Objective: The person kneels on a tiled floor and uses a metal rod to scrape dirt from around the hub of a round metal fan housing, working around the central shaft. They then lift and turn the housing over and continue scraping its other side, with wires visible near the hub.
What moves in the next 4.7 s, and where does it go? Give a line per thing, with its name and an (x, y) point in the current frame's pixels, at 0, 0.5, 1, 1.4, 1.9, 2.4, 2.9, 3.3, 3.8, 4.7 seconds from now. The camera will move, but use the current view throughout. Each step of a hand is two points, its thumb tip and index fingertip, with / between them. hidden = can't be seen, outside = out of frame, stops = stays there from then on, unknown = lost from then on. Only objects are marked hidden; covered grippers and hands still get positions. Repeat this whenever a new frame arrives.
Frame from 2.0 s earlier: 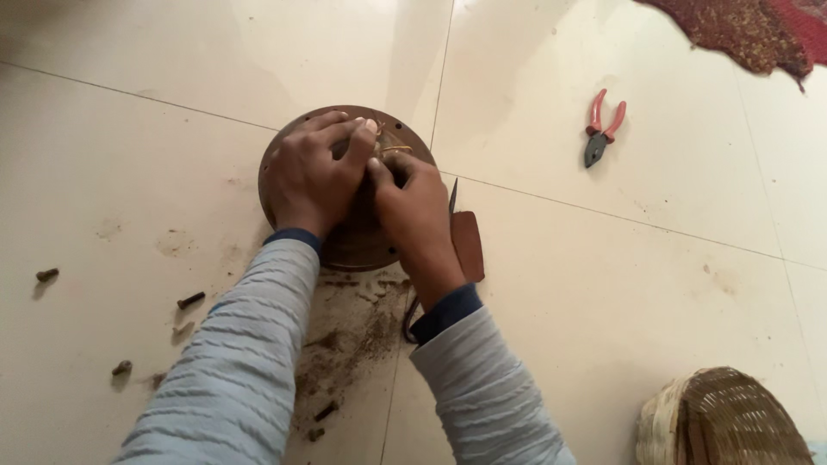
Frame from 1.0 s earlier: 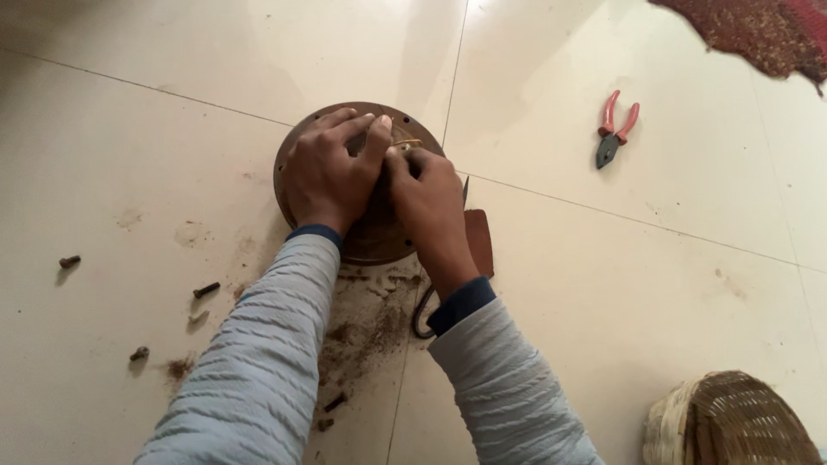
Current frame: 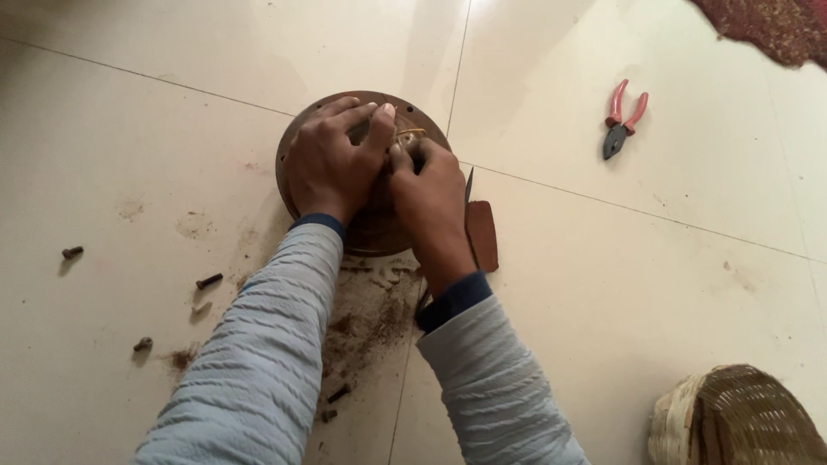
small off-white plastic clamp: hidden hidden hidden hidden hidden (384, 150) (378, 190) (398, 221) (508, 227) hidden
left hand: (385, 107)/(370, 107) (385, 107)/(369, 107) (385, 109)/(367, 109) (386, 109)/(368, 108) (388, 114)/(380, 113) (391, 171)/(366, 167) (364, 195)/(358, 205) (375, 241)/(375, 237) (407, 268)/(373, 171) (390, 257)/(366, 176)
right hand: (396, 149)/(400, 161) (398, 130)/(380, 167) (387, 145)/(379, 157) (388, 164)/(393, 157) (430, 194)/(426, 211) (417, 205)/(432, 210) (418, 205)/(433, 202) (408, 185)/(423, 178) (491, 204)/(500, 205) (433, 235)/(466, 207)

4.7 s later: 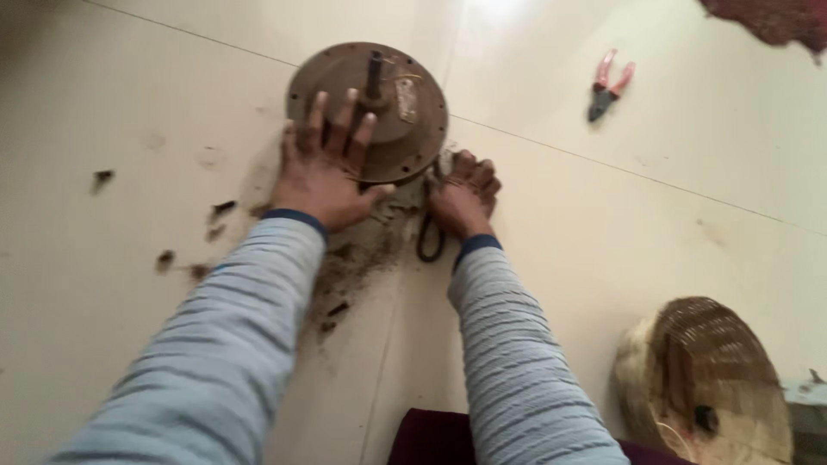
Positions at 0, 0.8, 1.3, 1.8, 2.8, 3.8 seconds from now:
reddish-brown sandpaper piece: hidden (453, 190) (480, 118) (450, 99) (378, 73) (374, 71)
left hand: (387, 191)/(367, 115) (346, 152)/(356, 107) (403, 115)/(393, 13) (401, 51)/(380, 45) (360, 54)/(359, 51) (361, 56)/(360, 56)
right hand: (428, 183)/(459, 159) (455, 206)/(477, 183) (498, 156)/(496, 129) (455, 142)/(460, 99) (388, 112)/(398, 88) (398, 108)/(411, 83)

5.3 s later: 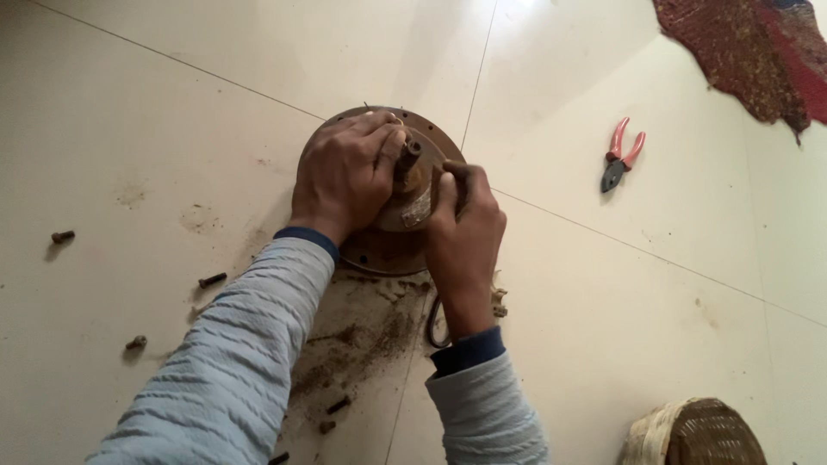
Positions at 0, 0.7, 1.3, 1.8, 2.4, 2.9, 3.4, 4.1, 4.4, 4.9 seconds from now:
reddish-brown sandpaper piece: (451, 185) (427, 158) (424, 169) (421, 178) (421, 173) (430, 161) (451, 199) (429, 182) (433, 155) (440, 172)
right hand: (443, 184)/(437, 180) (419, 159)/(426, 162) (423, 156)/(427, 159) (421, 155)/(428, 139) (420, 156)/(422, 154) (429, 144)/(432, 148) (453, 178)/(468, 153) (430, 186)/(437, 175) (427, 159)/(431, 157) (432, 170)/(440, 172)

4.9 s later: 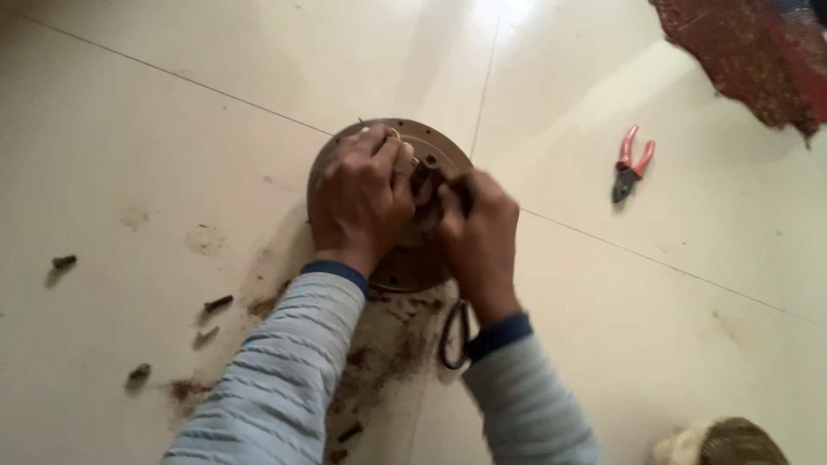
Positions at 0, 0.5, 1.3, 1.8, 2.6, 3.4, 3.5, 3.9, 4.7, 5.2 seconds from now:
reddish-brown sandpaper piece: (454, 189) (434, 191) (439, 191) (440, 185) (434, 201) (437, 187) (433, 195) (435, 192) (435, 198) (441, 179)
right hand: (445, 187)/(454, 188) (445, 197)/(446, 195) (440, 197)/(442, 185) (435, 194)/(429, 182) (444, 197)/(448, 200) (445, 204)/(452, 202) (440, 205)/(445, 201) (440, 206)/(450, 192) (448, 205)/(459, 177) (445, 192)/(453, 185)

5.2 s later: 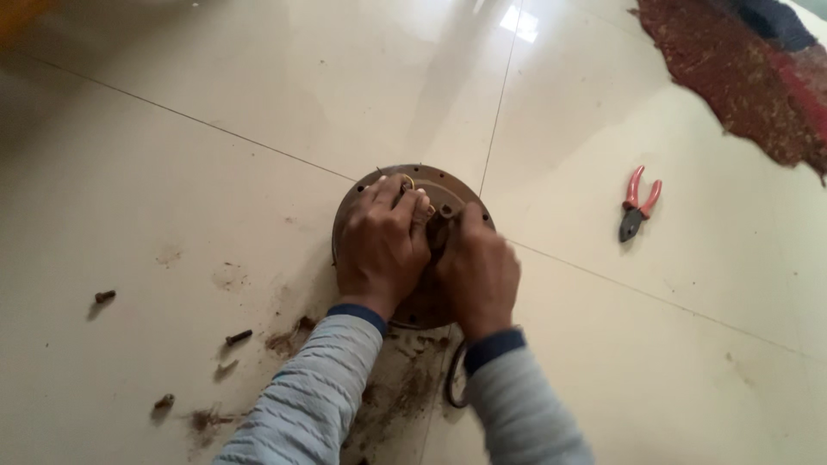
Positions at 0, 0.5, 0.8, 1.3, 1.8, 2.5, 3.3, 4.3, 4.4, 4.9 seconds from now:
reddish-brown sandpaper piece: (448, 226) (449, 238) (451, 247) (450, 248) (461, 255) (482, 259) (468, 228) (463, 239) (468, 215) (461, 245)
right hand: (452, 239)/(460, 231) (455, 241)/(464, 237) (457, 238)/(459, 234) (462, 258)/(471, 227) (469, 265)/(475, 268) (486, 249)/(488, 237) (460, 231)/(471, 231) (458, 225)/(462, 220) (455, 212)/(460, 208) (461, 236)/(464, 233)

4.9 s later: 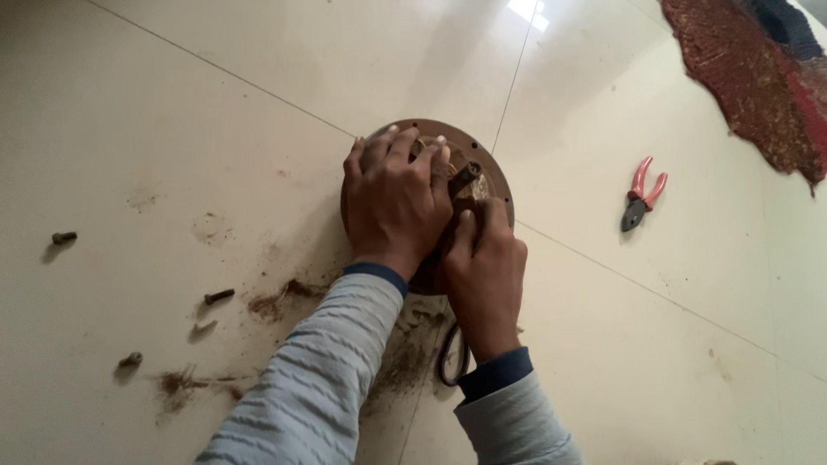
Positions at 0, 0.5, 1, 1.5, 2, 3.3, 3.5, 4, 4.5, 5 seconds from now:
reddish-brown sandpaper piece: (472, 216) (481, 180) (479, 189) (477, 198) (502, 195) (465, 216) (476, 209) (478, 227) (478, 221) (472, 212)
left hand: (443, 150)/(432, 144) (443, 152)/(435, 145) (445, 150)/(436, 143) (443, 152)/(433, 149) (444, 151)/(437, 150) (451, 150)/(449, 151) (451, 150)/(446, 149) (448, 151)/(441, 153) (443, 150)/(433, 140) (443, 147)/(431, 127)
right hand: (473, 206)/(476, 204) (469, 174)/(469, 173) (469, 172)/(475, 163) (468, 177)/(475, 171) (502, 185)/(505, 198) (452, 241)/(480, 195) (468, 225)/(485, 189) (456, 236)/(471, 202) (457, 217)/(471, 183) (465, 227)/(468, 196)

